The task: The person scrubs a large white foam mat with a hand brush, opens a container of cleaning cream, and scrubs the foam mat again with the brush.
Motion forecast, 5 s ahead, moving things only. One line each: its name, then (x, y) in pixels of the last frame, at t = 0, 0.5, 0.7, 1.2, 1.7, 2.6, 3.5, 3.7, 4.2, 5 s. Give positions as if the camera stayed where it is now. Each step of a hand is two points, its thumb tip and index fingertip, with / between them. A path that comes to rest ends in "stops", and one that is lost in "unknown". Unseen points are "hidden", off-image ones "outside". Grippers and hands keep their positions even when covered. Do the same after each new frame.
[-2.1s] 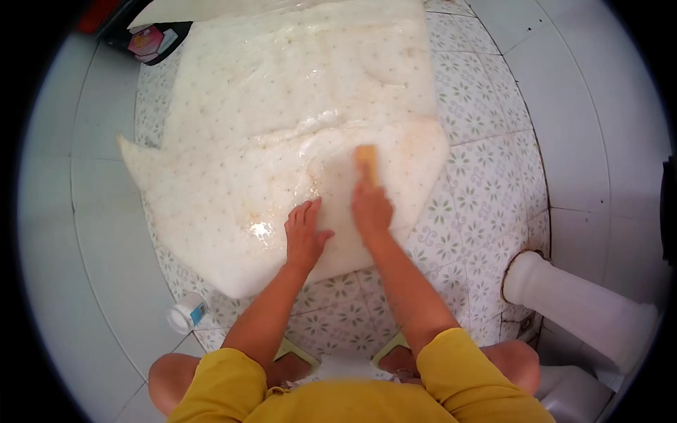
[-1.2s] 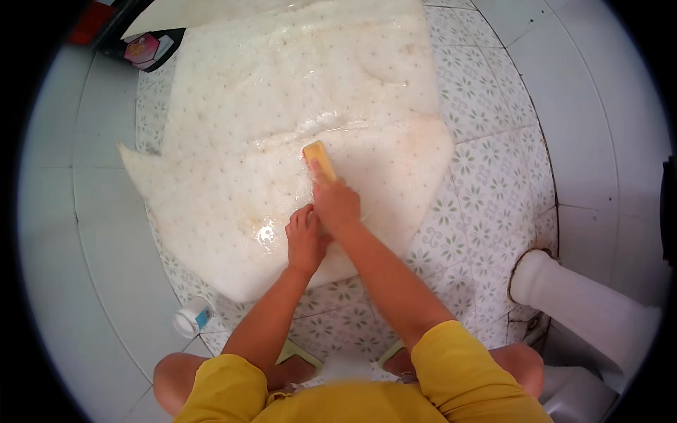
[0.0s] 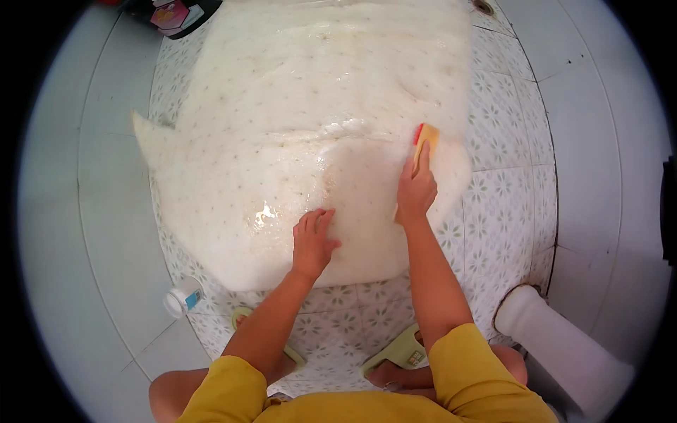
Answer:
wooden scrub brush with red bristles: (417, 167) (354, 154) (336, 197) (355, 216) (350, 189) (339, 197) (349, 194) (367, 235) (408, 237) (442, 242)
left hand: (337, 244)/(331, 210) (336, 243)/(330, 212) (337, 245)/(329, 218) (328, 262)/(305, 231) (328, 267)/(316, 239) (323, 269)/(318, 244) (323, 271)/(318, 246) (322, 267)/(322, 247) (351, 269)/(358, 247) (375, 281)/(384, 260)
right hand: (403, 162)/(421, 142) (341, 157)/(347, 134) (329, 206)/(320, 182) (351, 232)/(333, 214) (343, 196)/(337, 172) (329, 201)/(329, 175) (335, 196)/(345, 171) (352, 238)/(368, 206) (398, 233)/(422, 207) (440, 230)/(457, 219)

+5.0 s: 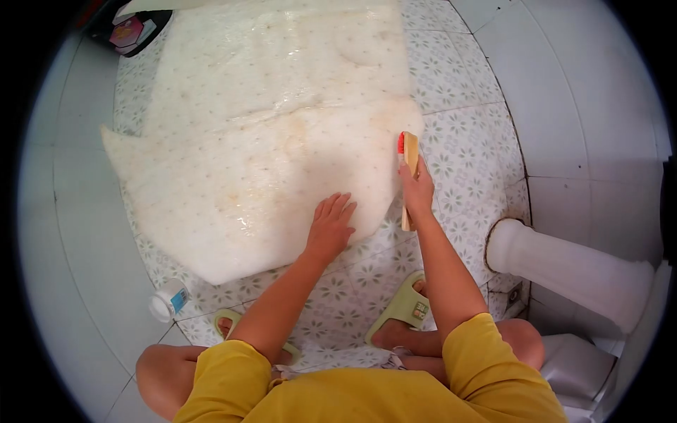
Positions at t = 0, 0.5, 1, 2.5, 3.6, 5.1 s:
wooden scrub brush with red bristles: (408, 180) (395, 185) (395, 134) (359, 177) stops
cleaning cream jar with blue label: (169, 300) (169, 300) (169, 300) (172, 284) (392, 139) (365, 145)
clear plastic jar lid: (161, 307) (161, 307) (161, 307) (155, 290) (306, 162) (270, 242)
left hand: (351, 230)/(354, 205) (354, 219)/(358, 188) (359, 211)/(360, 173) (163, 310)/(146, 270) (335, 149)/(313, 152) (277, 274)/(279, 218)
right hand: (402, 165)/(417, 156) (388, 178)/(408, 155) (385, 125)/(394, 109) (174, 301)/(147, 262) (382, 163)/(415, 124) (350, 168)/(391, 125)

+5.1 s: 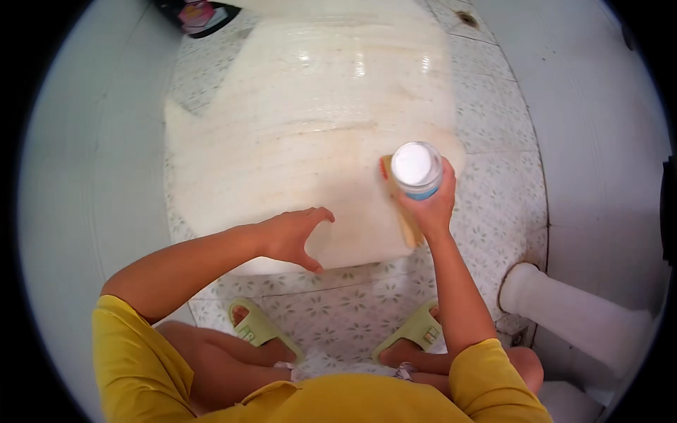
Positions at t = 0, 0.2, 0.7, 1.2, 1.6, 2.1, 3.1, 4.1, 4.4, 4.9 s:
wooden scrub brush with red bristles: (404, 211) (404, 211) (404, 211) (404, 211) (404, 211) (404, 211) (404, 211) (416, 185) (448, 167) (436, 170)
cleaning cream jar with blue label: (417, 171) (349, 184) (283, 173) (302, 168) (316, 178) (313, 189) (185, 262) stops
clear plastic jar lid: (317, 240) (274, 247) (239, 244) (241, 244) (242, 244) (234, 212) (176, 264) (172, 268) stops
left hand: (319, 270)/(330, 221) (277, 279)/(285, 230) (244, 272)/(247, 226) unknown
right hand: (401, 189)/(442, 158) (343, 208)/(363, 164) (281, 197)/(286, 150) (296, 192)/(309, 151) (314, 200)/(325, 157) (303, 211)/(321, 167) (197, 264)/(189, 238) (413, 202)/(419, 169) (443, 174)/(443, 150) (432, 181)/(432, 160)

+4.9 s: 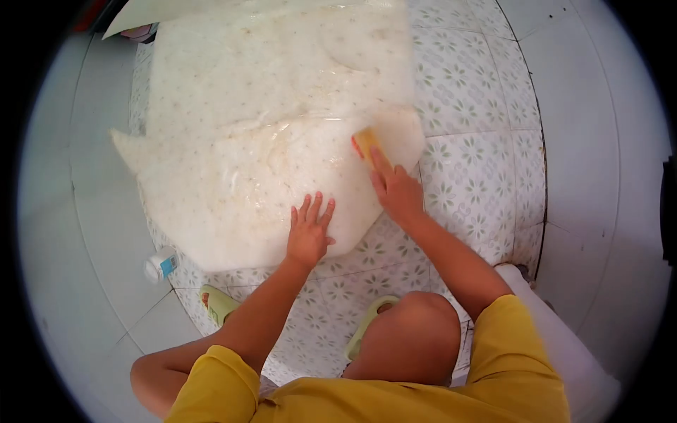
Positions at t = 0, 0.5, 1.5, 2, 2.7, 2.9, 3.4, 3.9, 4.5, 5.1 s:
wooden scrub brush with red bristles: (381, 165) (368, 179) (372, 169) (372, 187) (367, 189) (352, 203) (353, 207) (344, 225) (353, 220) (353, 215)
left hand: (332, 242)/(333, 201) (327, 240)/(330, 202) (318, 246)/(329, 228) (326, 246)/(329, 234) (312, 244)/(316, 241) (307, 243)/(314, 240) (302, 249)/(308, 238) (308, 245)/(319, 237) (303, 243)/(309, 223) (303, 247)/(301, 223)
right hand: (372, 181)/(374, 153) (364, 186)/(355, 163) (362, 171)/(361, 139) (360, 191)/(365, 168) (353, 190)/(360, 167) (342, 203)/(349, 179) (342, 207)/(351, 178) (332, 232)/(359, 199) (346, 217)/(372, 192) (342, 217)/(362, 188)

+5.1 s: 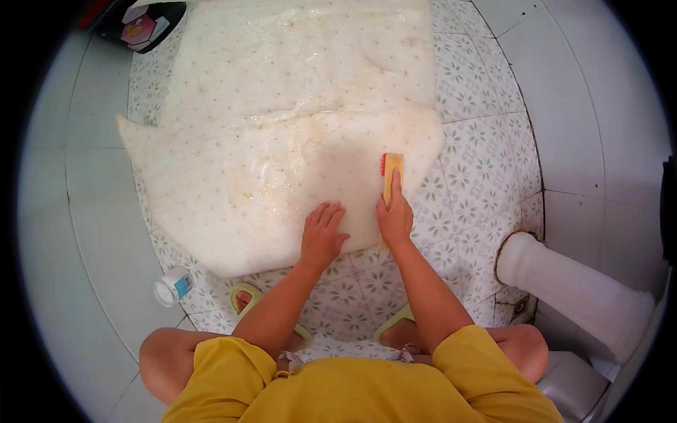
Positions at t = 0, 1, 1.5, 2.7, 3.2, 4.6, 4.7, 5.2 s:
wooden scrub brush with red bristles: (390, 198) (389, 196) (395, 196) (393, 191) (364, 218) (355, 214) (352, 233) (390, 188)
left hand: (345, 237)/(343, 211) (332, 233)/(321, 198) (341, 223)/(323, 187) (333, 229)/(318, 176) (333, 233)/(320, 177) (331, 233)/(313, 179) unknown
right hand: (380, 201)/(398, 170) (379, 189)/(401, 162) (383, 193)/(400, 172) (382, 193)/(396, 164) (355, 217)/(366, 194) (344, 219)/(350, 195) (344, 238)/(346, 215) (378, 189)/(389, 166)

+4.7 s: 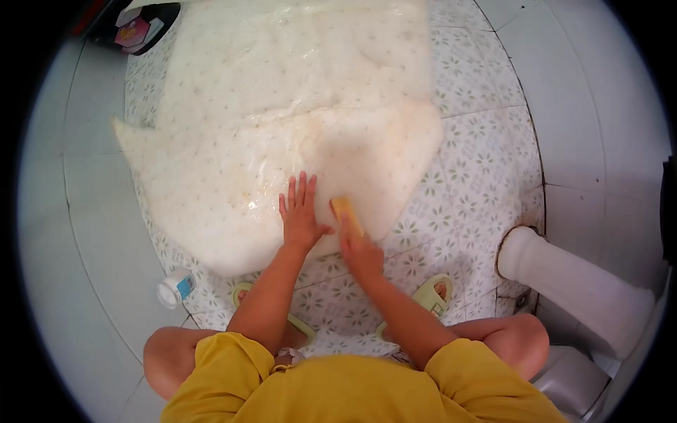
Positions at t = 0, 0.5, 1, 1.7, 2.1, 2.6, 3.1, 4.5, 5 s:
wooden scrub brush with red bristles: (352, 231) (389, 185) (389, 195) (401, 180) (408, 174) (393, 179) (425, 181) (417, 138) (428, 114)
right hand: (344, 235)/(346, 213) (377, 186)/(388, 163) (376, 197)/(389, 174) (388, 178)/(405, 159) (398, 167)/(414, 151) (381, 173)/(399, 155) (410, 173)/(416, 154) (409, 140)/(413, 120) (418, 113)/(424, 95)

